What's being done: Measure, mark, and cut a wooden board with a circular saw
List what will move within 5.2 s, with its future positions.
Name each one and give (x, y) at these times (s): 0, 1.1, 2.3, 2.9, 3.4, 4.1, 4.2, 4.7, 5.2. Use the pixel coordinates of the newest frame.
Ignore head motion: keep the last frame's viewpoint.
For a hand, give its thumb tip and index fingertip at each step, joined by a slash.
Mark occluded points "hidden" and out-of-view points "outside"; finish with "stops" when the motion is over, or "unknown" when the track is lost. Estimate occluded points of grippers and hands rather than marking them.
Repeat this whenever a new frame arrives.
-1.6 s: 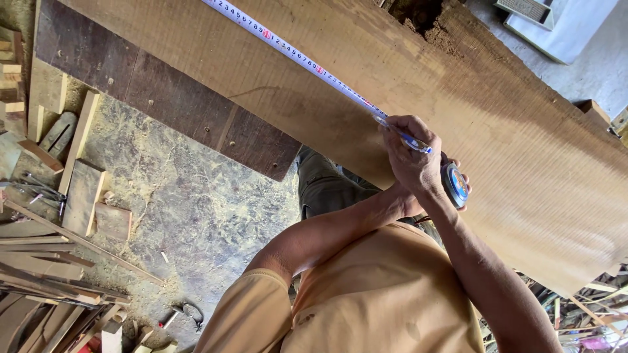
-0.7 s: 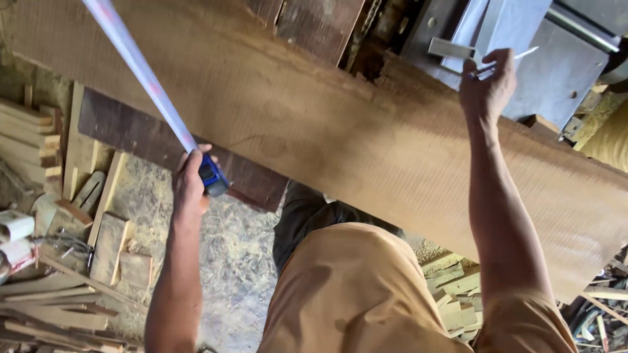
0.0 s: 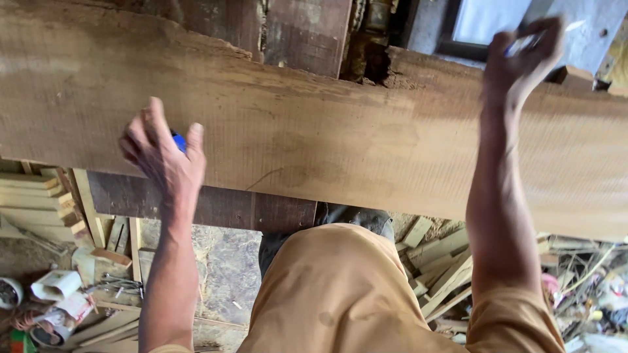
blue and black tape measure: (177, 144) (170, 156) stops
blue and white pen: (525, 42) (364, 209) (402, 166) (398, 123) (388, 148) (381, 277) (396, 285) (458, 255) (621, 46)
metal try square: (535, 15) (354, 159) (356, 158) (357, 152) (357, 151) (354, 164) (360, 190) (454, 208) outside
left hand: (209, 129)/(169, 106) (333, 222)/(344, 205) (333, 219)/(343, 203) (329, 215)/(343, 198) (328, 214)/(344, 199) (331, 221)/(335, 215) (337, 244)/(343, 238) (352, 249)/(352, 221) (323, 195)/(321, 184)
right hand: (510, 40)/(520, 43) (345, 215)/(351, 219) (396, 149)/(396, 128) (385, 104)/(381, 101) (369, 148)/(367, 152) (366, 256)/(360, 247) (381, 262)/(375, 250) (437, 226)/(435, 221) (579, 32)/(591, 34)

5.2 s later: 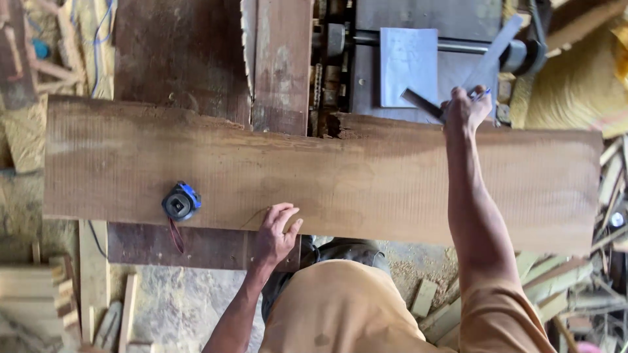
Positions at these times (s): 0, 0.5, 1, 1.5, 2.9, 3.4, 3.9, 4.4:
blue and black tape measure: (181, 202) (181, 202) (181, 202) (181, 202) (173, 146) (174, 65) (161, 58) (161, 58)
blue and white pen: (478, 94) (440, 44) (459, 52) (459, 52) hidden hidden hidden hidden
metal try square: (481, 74) (455, 33) (453, 54) (453, 54) hidden hidden hidden hidden
long wide wooden board: (329, 184) (329, 184) (326, 183) (322, 186) (150, 176) stops
left hand: (300, 220)/(298, 211) (324, 244)/(326, 248) (345, 214)/(342, 225) (337, 222)/(335, 227) outside (31, 311)/(33, 306) outside outside
right hand: (452, 90)/(460, 91) (433, 67)/(452, 44) (364, 128)/(373, 123) (341, 123)/(359, 119) (174, 151)/(179, 127) (177, 77)/(184, 50) (111, 101)/(129, 94) (124, 101)/(139, 103)

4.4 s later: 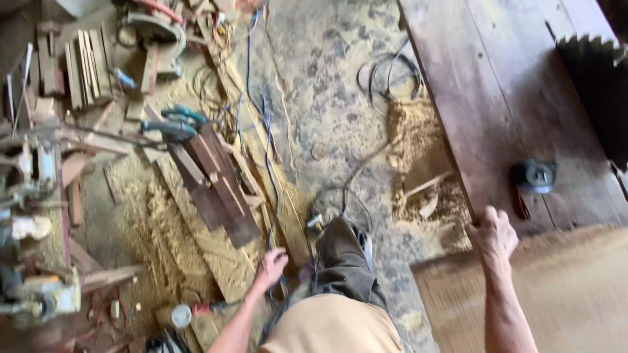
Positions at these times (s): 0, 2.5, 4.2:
left hand: (288, 256)/(286, 250) outside unknown

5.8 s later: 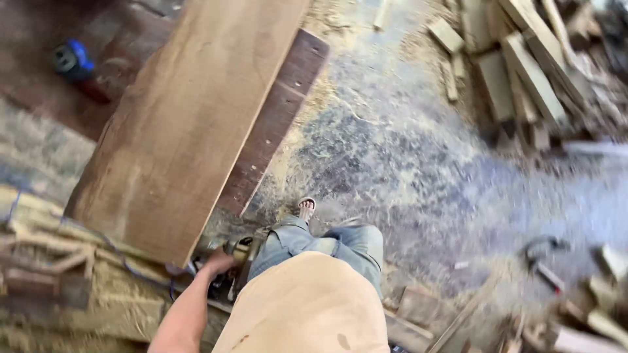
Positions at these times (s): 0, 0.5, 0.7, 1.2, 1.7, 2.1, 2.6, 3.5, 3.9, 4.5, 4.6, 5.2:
handheld circular saw: (228, 270) (329, 264) (371, 265) (399, 213) (396, 155) (343, 30) outside outside outside outside outside outside
left hand: (240, 263)/(233, 254) (334, 261)/(329, 260) (395, 253)/(380, 248) (413, 209)/(395, 205) (424, 167)/(417, 171) (375, 33)/(371, 44) outside/(337, 10) outside/(345, 13) outside/(349, 12) outside/(348, 16) outside/(347, 16) outside/(342, 13)

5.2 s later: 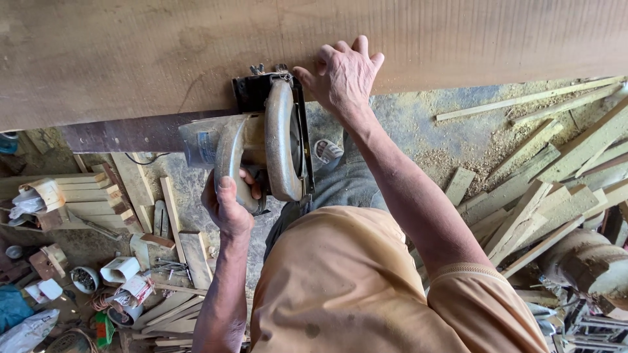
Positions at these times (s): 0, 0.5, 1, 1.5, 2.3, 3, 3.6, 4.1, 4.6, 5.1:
left hand: (228, 180)/(243, 176) (223, 173)/(240, 171) (224, 172)/(243, 172) (221, 169)/(240, 169) (224, 168)/(241, 166) (220, 162)/(240, 162) (226, 160)/(237, 158) (221, 155)/(236, 157) (231, 158)/(243, 162) (241, 165)/(243, 174)
right hand: (292, 72)/(320, 73) (293, 69)/(320, 72) (308, 203)/(310, 200) (299, 206)/(303, 215) (287, 201)/(300, 214) (295, 204)/(295, 211) (295, 189)/(297, 194) (295, 206)/(281, 208) (292, 198)/(301, 208) (308, 174)/(304, 180)

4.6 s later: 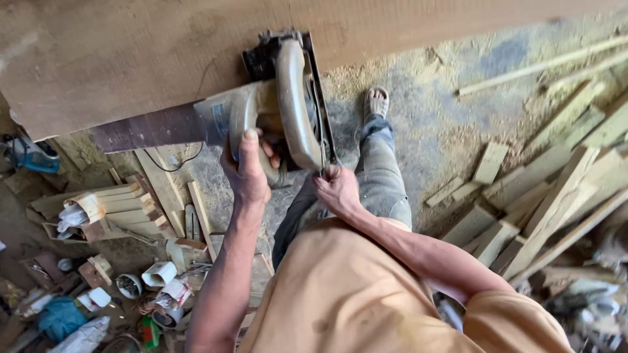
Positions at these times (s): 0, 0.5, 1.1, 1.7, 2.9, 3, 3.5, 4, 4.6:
handheld circular saw: (270, 108) (275, 112) (277, 111) (294, 121) (289, 124) (290, 122) (293, 127) (276, 118) (272, 115)
left hand: (247, 130)/(259, 135) (257, 135)/(260, 146) (251, 124)/(256, 135) (247, 121)/(259, 132) (248, 123)/(256, 136) (246, 122)/(255, 135) (248, 129)/(258, 140) (247, 124)/(256, 135) (259, 137)/(253, 143)
right hand: (313, 177)/(323, 186) (327, 149)/(323, 157) (323, 148)/(324, 158) (307, 182)/(316, 182) (314, 168)/(300, 182) (314, 168)/(299, 181) (310, 183)/(316, 184) (319, 169)/(300, 180) (319, 169)/(308, 184)

